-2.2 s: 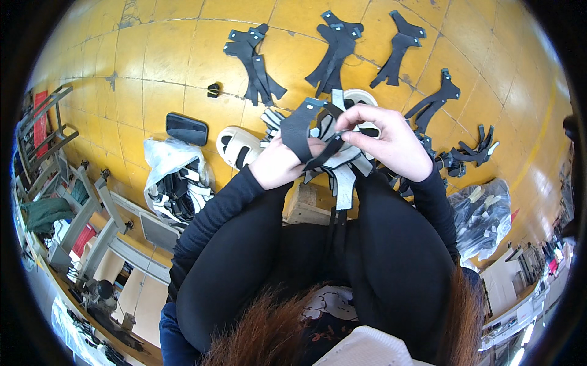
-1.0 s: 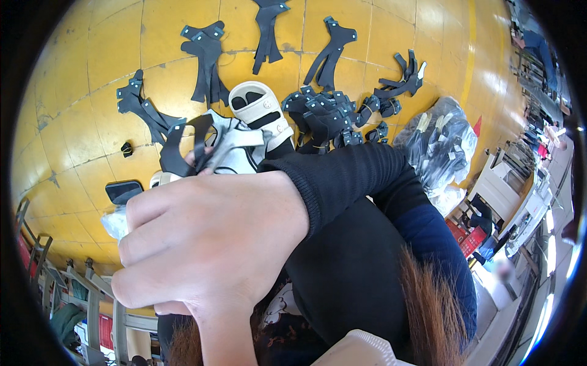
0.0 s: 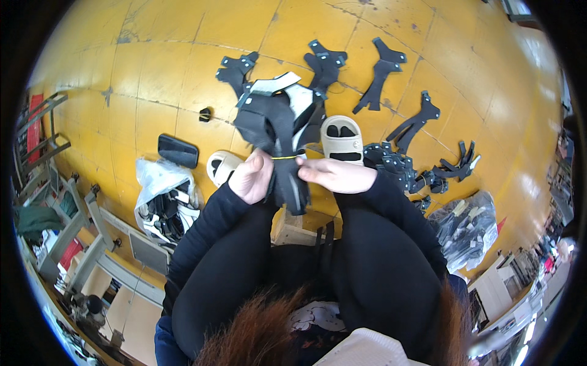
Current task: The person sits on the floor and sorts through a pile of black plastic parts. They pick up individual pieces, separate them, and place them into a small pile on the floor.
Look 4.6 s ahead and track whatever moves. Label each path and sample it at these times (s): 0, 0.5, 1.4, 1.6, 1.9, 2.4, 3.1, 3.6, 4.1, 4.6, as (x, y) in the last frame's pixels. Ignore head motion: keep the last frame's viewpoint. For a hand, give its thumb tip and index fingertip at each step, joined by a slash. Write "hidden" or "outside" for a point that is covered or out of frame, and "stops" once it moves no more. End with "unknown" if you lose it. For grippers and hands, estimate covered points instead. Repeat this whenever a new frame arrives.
bundle of black and white cut pieces: (280, 128) (283, 129) (287, 208) (287, 140) (279, 132) (281, 149) (285, 146) (281, 143) (255, 142) (242, 148)
yellow rubber band: (288, 157) (287, 162) (288, 172) (288, 174) (288, 173) (288, 171) hidden hidden hidden hidden
left hand: (255, 155)/(285, 133) (283, 158)/(284, 138) (280, 184)/(300, 172) (286, 161)/(298, 147) (278, 161)/(292, 149) (283, 160)/(296, 166) (280, 160)/(295, 164) (273, 156)/(283, 165) (241, 169)/(245, 174) (215, 188)/(214, 190)
right hand: (298, 173)/(290, 167) (299, 149)/(290, 131) (298, 193)/(276, 173) (302, 160)/(298, 147) (309, 154)/(303, 144) (310, 152)/(317, 112) (327, 142)/(344, 146) (335, 137)/(332, 145) (320, 182)/(319, 183) (301, 162)/(289, 148)

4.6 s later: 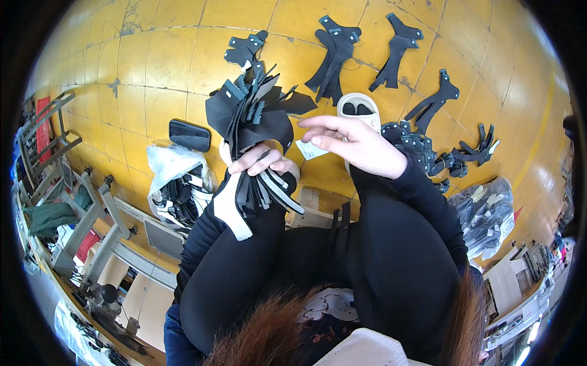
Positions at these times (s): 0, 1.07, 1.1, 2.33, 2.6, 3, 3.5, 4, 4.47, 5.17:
bundle of black and white cut pieces: (252, 128) (290, 107) (286, 106) (191, 96) (236, 95) (299, 104) (298, 92) (268, 96) (269, 95) (214, 97)
yellow rubber band: hidden (298, 134) (295, 135) (436, 103) stops
black Y-shaped piece: hidden hidden hidden hidden hidden hidden (363, 86) (359, 103) (356, 104) (376, 69)
left hand: (225, 171)/(224, 173) (284, 115)/(298, 108) (285, 117)/(299, 110) (181, 98)/(184, 108) (217, 100)/(224, 104) (318, 148)/(322, 139) (307, 149)/(318, 120) (290, 130)/(293, 107) (295, 119)/(293, 102) (233, 110)/(238, 104)
right hand: (316, 141)/(303, 127) (315, 137)/(312, 129) (311, 141)/(308, 133) (312, 163)/(317, 154) (334, 149)/(334, 138) (309, 129)/(301, 125) (300, 142)/(304, 111) (335, 113)/(338, 93) (344, 130)/(344, 89) (370, 79)/(369, 79)

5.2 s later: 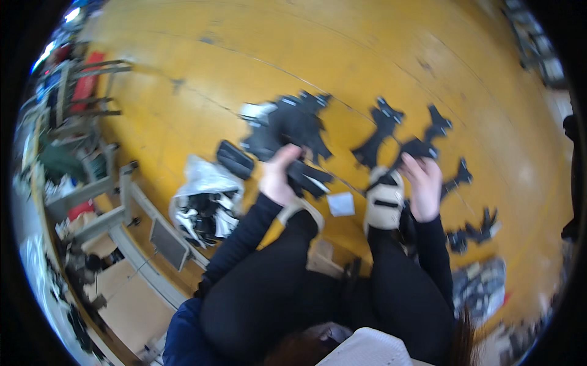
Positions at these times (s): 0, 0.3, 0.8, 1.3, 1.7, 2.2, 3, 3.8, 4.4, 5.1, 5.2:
bundle of black and white cut pieces: (283, 137) (261, 140) (271, 145) (301, 152) (307, 157) (303, 153) (296, 149) (285, 143) (311, 161) (301, 153) (298, 152)
black Y-shaped piece: (413, 153) (393, 174) (343, 197) (353, 181) stops
black Y-shaped piece: hidden hidden hidden (328, 151) (347, 165) (359, 168) (360, 169) (337, 212) (350, 192) stops
black Y-shaped piece: hidden hidden hidden hidden hidden hidden hidden hidden (343, 171) (362, 168) (362, 168)
left hand: (295, 154)/(300, 150) (264, 143)/(269, 139) (282, 148)/(287, 144) (310, 168)/(308, 153) (326, 184)/(323, 166) (318, 178)/(317, 160) (307, 169)/(309, 152) (297, 159)/(299, 145) (325, 191)/(325, 171) (314, 176)/(314, 158) (312, 174)/(312, 155)
right hand: (406, 159)/(404, 159) (386, 173)/(385, 175) (341, 197)/(342, 202) (364, 173)/(365, 165) (355, 178)/(355, 165) (365, 181)/(367, 160) (362, 188)/(365, 178) (343, 207)/(338, 199) (364, 167)/(361, 160) (381, 179)/(373, 164) (381, 181)/(373, 166)

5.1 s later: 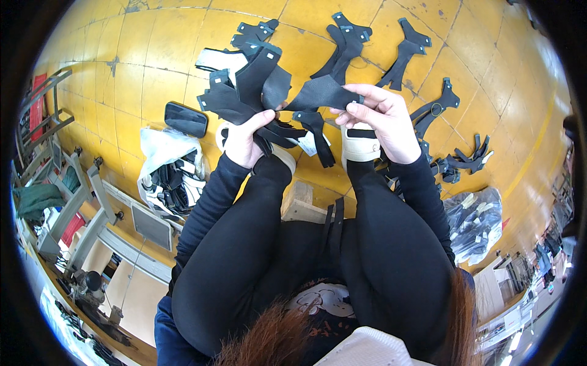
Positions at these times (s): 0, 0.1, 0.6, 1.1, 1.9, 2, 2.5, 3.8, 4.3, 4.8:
bundle of black and white cut pieces: (248, 91) (243, 92) (246, 94) (250, 92) (213, 87) (221, 86) (265, 100) (273, 102) (207, 87) (275, 97)
black Y-shaped piece: (321, 94) (320, 95) (380, 68) (329, 102) (321, 178) (318, 175) (315, 123) hidden hidden hidden
black Y-shaped piece: hidden hidden hidden (269, 84) (225, 69) (234, 69) (299, 94) (311, 113) (317, 182) (314, 130)
left hand: (268, 115)/(266, 94) (265, 114)/(262, 91) (273, 120)/(271, 103) (274, 122)/(277, 95) (236, 103)/(238, 89) (244, 104)/(245, 90) (279, 121)/(292, 114) (285, 131)/(299, 121) (222, 87)/(226, 89) (273, 137)/(292, 119)
right hand: (351, 105)/(339, 88) (352, 107)/(338, 90) (392, 75)/(383, 60) (339, 110)/(342, 105) (329, 175)/(321, 170) (325, 168)/(319, 164) (327, 95)/(321, 88) (322, 122)/(315, 107) (332, 176)/(325, 172) (321, 117)/(312, 108)

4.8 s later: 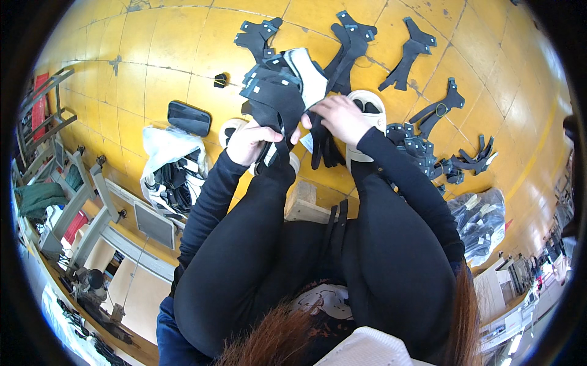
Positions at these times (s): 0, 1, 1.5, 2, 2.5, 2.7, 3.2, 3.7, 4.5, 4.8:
bundle of black and white cut pieces: (280, 96) (292, 97) (286, 98) (240, 79) (258, 90) (260, 86) (264, 88) (276, 98) (259, 84) (272, 91)
black Y-shaped piece: hidden (305, 132) (311, 162) (319, 180) (320, 124) hidden hidden hidden hidden hidden
black Y-shaped piece: hidden hidden hidden hidden (309, 92) (315, 94) (319, 99) (323, 111) (336, 162) (322, 135)
left hand: (278, 137)/(297, 119) (310, 145)/(313, 133) (275, 114)/(290, 103) (247, 88)/(256, 85) (284, 125)/(277, 108) (287, 127)/(280, 110) (288, 134)/(282, 111) (302, 139)/(302, 120) (245, 93)/(275, 84) (276, 107)/(290, 97)
right hand: (326, 117)/(318, 107) (318, 134)/(313, 124) (326, 156)/(311, 151) (319, 174)/(310, 167) (335, 97)/(324, 85) (354, 84)/(332, 71) (340, 108)/(334, 75) (336, 117)/(334, 94) (341, 165)/(332, 156) (324, 135)/(317, 127)

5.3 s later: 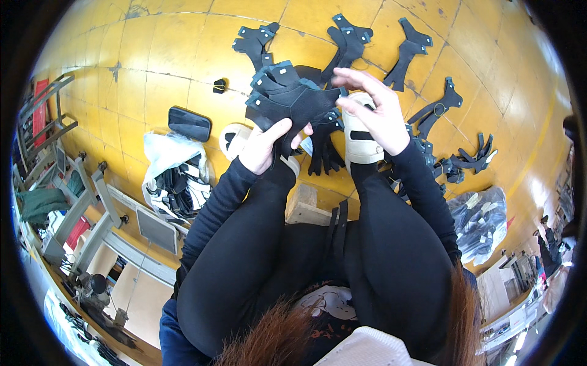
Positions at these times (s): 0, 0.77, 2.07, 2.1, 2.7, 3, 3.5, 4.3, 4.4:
bundle of black and white cut pieces: (289, 102) (284, 101) (264, 98) (259, 96) (256, 96) (263, 95) (269, 96) (278, 101) (282, 100)
black Y-shaped piece: (316, 101) (311, 139) (309, 125) (309, 124) (427, 106) (421, 105) (348, 100) (329, 127) (329, 127)
left hand: (287, 118)/(305, 111) (288, 141)/(301, 114) (279, 119)/(284, 108) (275, 118)/(280, 109) (267, 110)/(266, 100) (270, 114)/(273, 106) (276, 115)/(282, 103) (293, 123)/(301, 115) (295, 123)/(303, 114)
right hand: (343, 99)/(339, 79) (326, 148)/(324, 135) (336, 133)/(336, 124) (337, 133)/(337, 124) (425, 116)/(430, 116) (424, 118)/(429, 117) (368, 99)/(369, 93) (341, 88)/(336, 82) (329, 105)/(325, 98)

